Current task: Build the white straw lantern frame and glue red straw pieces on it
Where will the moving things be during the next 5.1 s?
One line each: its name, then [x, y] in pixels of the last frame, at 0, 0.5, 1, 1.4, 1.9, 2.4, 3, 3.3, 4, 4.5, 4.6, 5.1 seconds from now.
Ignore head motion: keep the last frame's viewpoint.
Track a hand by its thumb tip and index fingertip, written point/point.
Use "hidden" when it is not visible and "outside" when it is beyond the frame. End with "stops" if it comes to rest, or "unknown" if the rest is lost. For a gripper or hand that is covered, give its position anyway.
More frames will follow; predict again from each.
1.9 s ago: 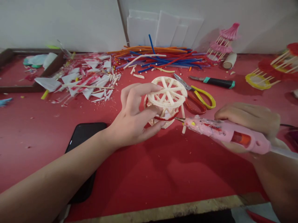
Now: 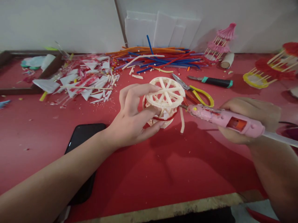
pink hot glue gun: [223, 119] [225, 92] [231, 102] [232, 105] stops
right hand: [217, 115]/[225, 118] [224, 102]/[224, 92] [243, 102]/[232, 92] [188, 131]/[184, 132] [182, 133]/[179, 138] [177, 133]/[171, 135] [176, 131]/[172, 132] [177, 124]/[178, 125] [176, 122]/[180, 121] [173, 123]/[177, 123] [173, 123]/[177, 123] [174, 123]/[178, 125]

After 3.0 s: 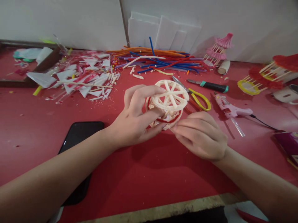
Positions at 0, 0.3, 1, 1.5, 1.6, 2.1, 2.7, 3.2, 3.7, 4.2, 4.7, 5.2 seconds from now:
left hand: [162, 123]/[159, 118] [163, 123]/[160, 118] [164, 124]/[160, 119] [164, 124]/[158, 119] [163, 123]/[159, 119] [164, 124]/[158, 120] [164, 126]/[163, 119] [163, 124]/[157, 115] [166, 125]/[156, 119] [165, 123]/[161, 118] [163, 121]/[168, 115] [164, 119]/[165, 119]
right hand: [176, 131]/[172, 132] [177, 125]/[178, 126] [176, 123]/[179, 122] [173, 124]/[177, 124] [173, 124]/[177, 124] [173, 124]/[178, 126] [177, 125]/[176, 116] [176, 126]/[176, 117] [174, 131]/[174, 123] [176, 129]/[175, 120] [180, 120]/[176, 110] [178, 120]/[177, 112]

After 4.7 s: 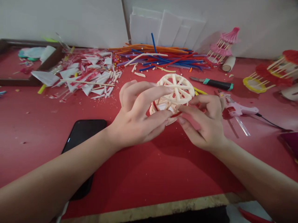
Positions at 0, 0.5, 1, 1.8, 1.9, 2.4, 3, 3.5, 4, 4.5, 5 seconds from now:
left hand: [165, 119]/[170, 113] [166, 117]/[167, 117] [164, 114]/[166, 115] [162, 114]/[165, 112] [162, 113]/[165, 111] [163, 114]/[165, 111] [164, 112]/[164, 115] [160, 113]/[166, 116] stops
right hand: [182, 118]/[178, 108] [180, 119]/[179, 111] [180, 119]/[179, 112] [180, 119]/[180, 113] [181, 119]/[180, 114] [180, 119]/[180, 114] [179, 119]/[179, 114] [180, 118]/[177, 113] [179, 118]/[175, 113] [178, 119]/[176, 113] [182, 119]/[179, 114]

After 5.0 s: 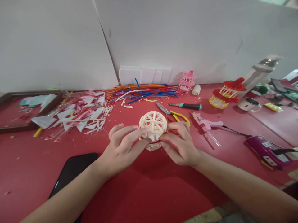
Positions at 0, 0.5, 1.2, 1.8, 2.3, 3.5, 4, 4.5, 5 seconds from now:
left hand: [145, 140]/[149, 141] [147, 142]/[149, 143] [146, 141]/[149, 144] [146, 141]/[148, 144] [146, 142]/[148, 143] [147, 143]/[147, 145] [147, 144]/[149, 143] [149, 145]/[150, 146] [149, 148]/[145, 139]
right hand: [164, 142]/[161, 138] [170, 141]/[168, 140] [180, 130]/[178, 136] [176, 128]/[178, 128] [176, 129]/[177, 128] [178, 127]/[178, 126] [169, 146]/[165, 145] [162, 148]/[160, 141] [162, 146]/[160, 141]

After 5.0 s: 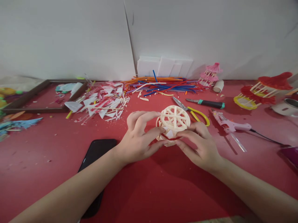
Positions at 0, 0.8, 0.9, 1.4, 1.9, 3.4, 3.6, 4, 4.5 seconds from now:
left hand: [166, 140]/[162, 132] [167, 141]/[161, 133] [166, 141]/[161, 132] [165, 141]/[161, 136] [165, 142]/[162, 137] [167, 143]/[162, 139] [168, 143]/[163, 138] [168, 144]/[163, 139] [168, 146]/[162, 141]
right hand: [179, 141]/[177, 135] [179, 140]/[177, 133] [179, 140]/[177, 133] [178, 143]/[176, 141] [175, 145]/[171, 139] [178, 147]/[173, 138] [179, 146]/[174, 139] [178, 147]/[173, 141] [176, 148]/[173, 142]

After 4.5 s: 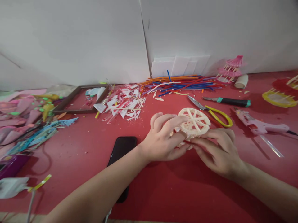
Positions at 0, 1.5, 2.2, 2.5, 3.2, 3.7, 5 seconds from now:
white straw lantern frame with red trim: [191, 128] [184, 123] [184, 123] [185, 123] [183, 124] stops
left hand: [188, 144]/[181, 138] [178, 136]/[179, 137] [178, 137]/[178, 138] [176, 136]/[175, 133] [177, 136]/[174, 134] [177, 137]/[174, 136] [177, 139]/[173, 137]
right hand: [195, 146]/[192, 140] [191, 142]/[188, 136] [188, 141]/[187, 135] [189, 139]/[185, 136] [191, 142]/[187, 136] [190, 143]/[186, 138] [188, 143]/[186, 138]

